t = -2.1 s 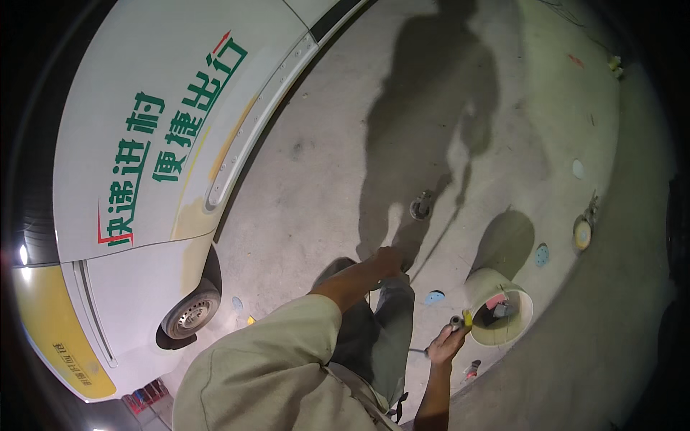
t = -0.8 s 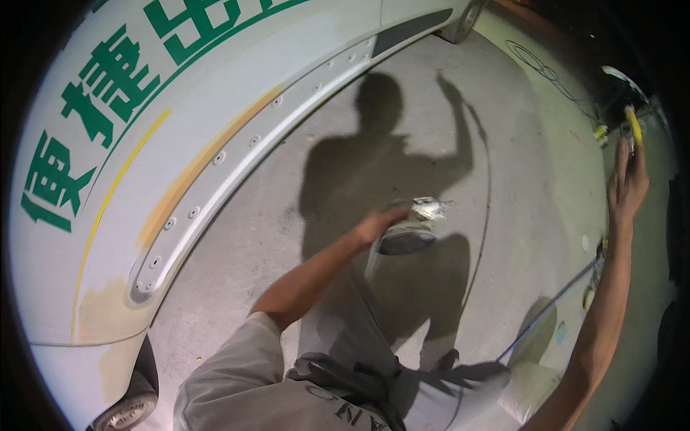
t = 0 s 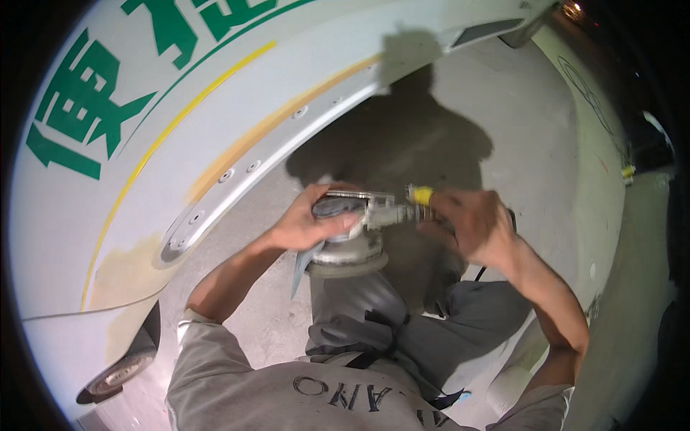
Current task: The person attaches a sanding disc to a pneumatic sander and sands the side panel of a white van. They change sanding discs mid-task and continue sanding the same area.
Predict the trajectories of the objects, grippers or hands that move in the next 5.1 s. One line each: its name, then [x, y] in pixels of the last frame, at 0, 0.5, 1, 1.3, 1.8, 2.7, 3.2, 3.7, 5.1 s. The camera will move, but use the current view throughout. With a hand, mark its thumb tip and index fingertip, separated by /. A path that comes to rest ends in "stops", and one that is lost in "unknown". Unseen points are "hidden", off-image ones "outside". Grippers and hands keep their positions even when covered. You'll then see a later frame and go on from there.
pneumatic orbital sander: [349, 228] [348, 292] [363, 274] [387, 202] [419, 159] [399, 162] [382, 238] [372, 116] [373, 71]
light blue sanding disc with holes: [302, 266] [302, 334] [323, 316] [322, 288] [323, 323] [360, 185] [355, 181] hidden hidden
air hose with metal coupler: [427, 214] [417, 275] [439, 267] [448, 263] [422, 253] [413, 261] [407, 268] hidden [430, 136]
left hand: [357, 224]/[360, 195] [353, 309]/[354, 259] [370, 291]/[360, 248] [296, 248]/[313, 259] [311, 317]/[313, 313] [320, 196]/[321, 191] [322, 193]/[310, 182] [327, 132]/[360, 129] [360, 105]/[342, 92]
right hand: [425, 231]/[428, 203] [410, 293]/[420, 278] [367, 294]/[355, 227] [394, 226]/[395, 181] [441, 157]/[421, 130] [408, 170]/[374, 155] [397, 169]/[363, 155] [375, 126]/[396, 90] [370, 84]/[384, 65]

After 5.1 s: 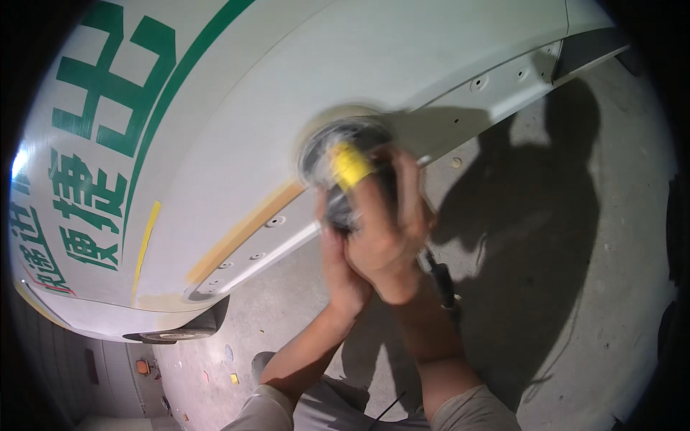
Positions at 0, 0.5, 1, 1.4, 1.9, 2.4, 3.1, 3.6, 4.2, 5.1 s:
pneumatic orbital sander: [343, 167] [327, 177] [374, 148] [390, 127] [329, 168] [200, 278] [213, 261] [198, 273] [231, 256] [217, 275]
air hose with metal coupler: [443, 282] [434, 288] hidden hidden hidden [282, 332] [259, 335] [242, 337] [255, 338] [275, 339]
left hand: [316, 230]/[331, 187] [318, 222]/[336, 183] [364, 199]/[369, 159] [393, 163]/[416, 155] [336, 215]/[346, 176] [214, 317]/[226, 283] [221, 294]/[235, 256] [211, 309]/[219, 280] [242, 286]/[255, 256] [221, 312]/[233, 280]
right hand: [336, 192]/[350, 158] [331, 197]/[337, 161] [362, 167]/[388, 127] [376, 135]/[418, 94] [315, 181]/[332, 145] [199, 309]/[190, 303] [219, 270]/[200, 260] [195, 301]/[187, 291] [229, 268]/[215, 258] [218, 306]/[203, 294]

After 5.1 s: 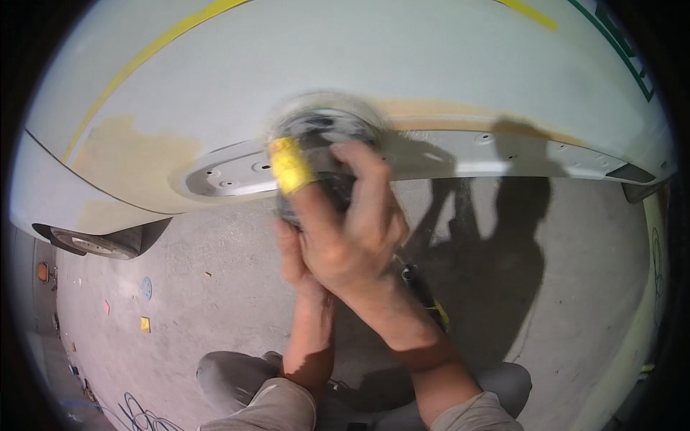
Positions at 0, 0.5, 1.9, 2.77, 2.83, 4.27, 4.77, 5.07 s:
pneumatic orbital sander: [321, 151] [458, 161] [552, 153] [556, 160] [561, 161] [524, 156] [289, 158] [371, 120]
air hose with metal coupler: [420, 289] hidden hidden hidden hidden hidden [451, 279] [483, 269]
left hand: [281, 221]/[296, 178] [438, 201]/[440, 176] [541, 184]/[529, 177] [540, 190]/[527, 183] [547, 191]/[537, 187] [512, 181]/[506, 160] [261, 230]/[282, 179] [318, 197]/[345, 152]
right hand: [294, 206]/[298, 165] [428, 173]/[471, 142] [532, 147]/[572, 140] [534, 157]/[576, 154] [547, 156]/[589, 156] [511, 168]/[540, 147] [263, 198]/[257, 164] [339, 174]/[344, 130]

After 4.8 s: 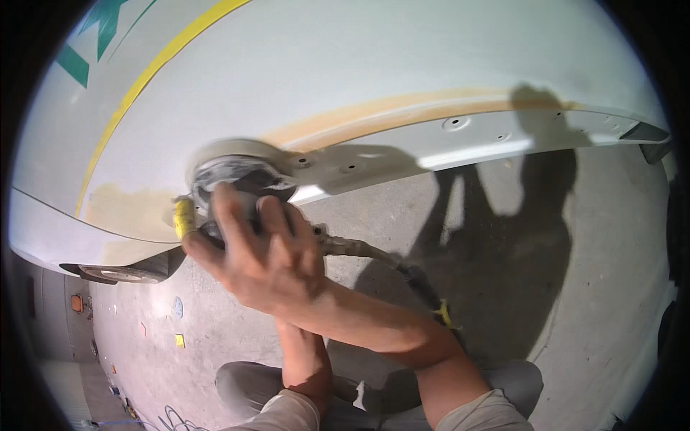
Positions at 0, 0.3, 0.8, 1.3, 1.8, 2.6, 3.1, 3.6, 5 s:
pneumatic orbital sander: [239, 192] [292, 144] [491, 91] [194, 161] [367, 99] [546, 115] [230, 183] [390, 135] [609, 209]
air hose with metal coupler: [423, 289] [442, 283] [376, 296] [296, 306] hidden hidden [356, 284] [477, 264] [505, 324]
left hand: [225, 260]/[247, 208] [253, 230]/[290, 174] [493, 160]/[489, 141] [219, 225]/[243, 185] [337, 177]/[367, 134] [550, 160]/[536, 162] [227, 235]/[241, 196] [321, 199]/[337, 152] [217, 220]/[290, 156]
right hand: [219, 233]/[204, 208] [265, 206]/[245, 171] [450, 92]/[520, 45] [172, 207]/[146, 195] [326, 134]/[323, 97] [525, 103]/[575, 87] [216, 237]/[196, 214] [362, 174]/[373, 118] [617, 205]/[638, 215]

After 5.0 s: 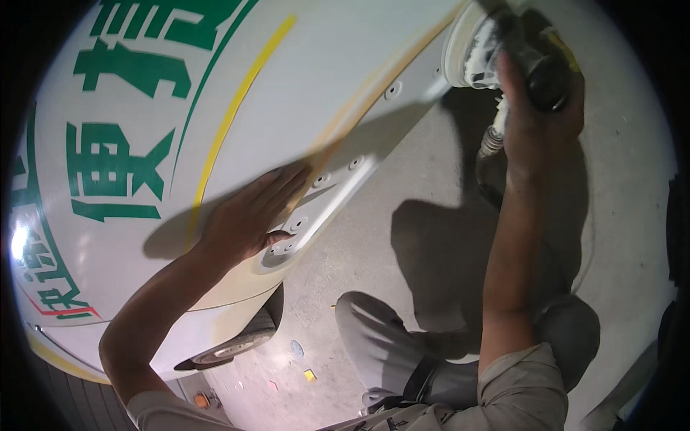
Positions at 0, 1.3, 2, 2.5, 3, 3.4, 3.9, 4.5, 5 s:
pneumatic orbital sander: [507, 56] [281, 235] [290, 210] [412, 65] [446, 35] [361, 116] [502, 34] [582, 264] outside
light blue sanding disc with holes: hidden hidden hidden hidden hidden hidden hidden [591, 289] outside
air hose with metal coupler: [491, 194] [374, 257] [399, 231] [427, 210] [456, 186] [479, 167] [505, 149] [479, 353] outside
left hand: [282, 243]/[301, 177] [62, 193]/[60, 184] unknown
right hand: [502, 49]/[543, 36] [277, 255]/[283, 251] [285, 237]/[282, 235] [397, 82]/[425, 54] [429, 46]/[460, 23] [348, 144]/[354, 133] [494, 26]/[517, 21] [636, 265]/[630, 206] outside

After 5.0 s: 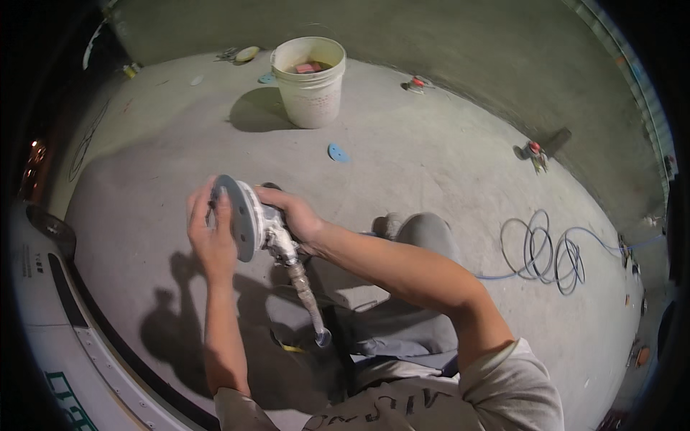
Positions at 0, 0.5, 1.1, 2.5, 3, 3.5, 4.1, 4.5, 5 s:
pneumatic orbital sander: [264, 223] [292, 164] [301, 131] [322, 119] [320, 108] [315, 100] [316, 98] [319, 93] [322, 94]
light blue sanding disc with holes: [236, 218] [270, 160] [282, 125] [303, 115] [299, 95] [299, 102] [297, 100] [304, 95] [305, 91]
air hose with metal coupler: [321, 336] [346, 258] [344, 181] [379, 162] [357, 147] [337, 138] [329, 128] [332, 128] [334, 133]
left hand: [223, 197]/[215, 182] [254, 142]/[250, 146] [267, 124]/[264, 132] [288, 100]/[286, 93] [314, 84]/[303, 98] [299, 80]/[304, 101] [289, 83]/[301, 102] [301, 78]/[306, 93] [307, 81]/[311, 93]
right hand: [258, 187]/[244, 200] [289, 139]/[278, 151] [299, 113]/[292, 118] [311, 106]/[296, 107] [311, 99]/[299, 102] [309, 100]/[304, 96] [311, 105]/[310, 91] [313, 103]/[310, 92] [318, 93]/[314, 89]

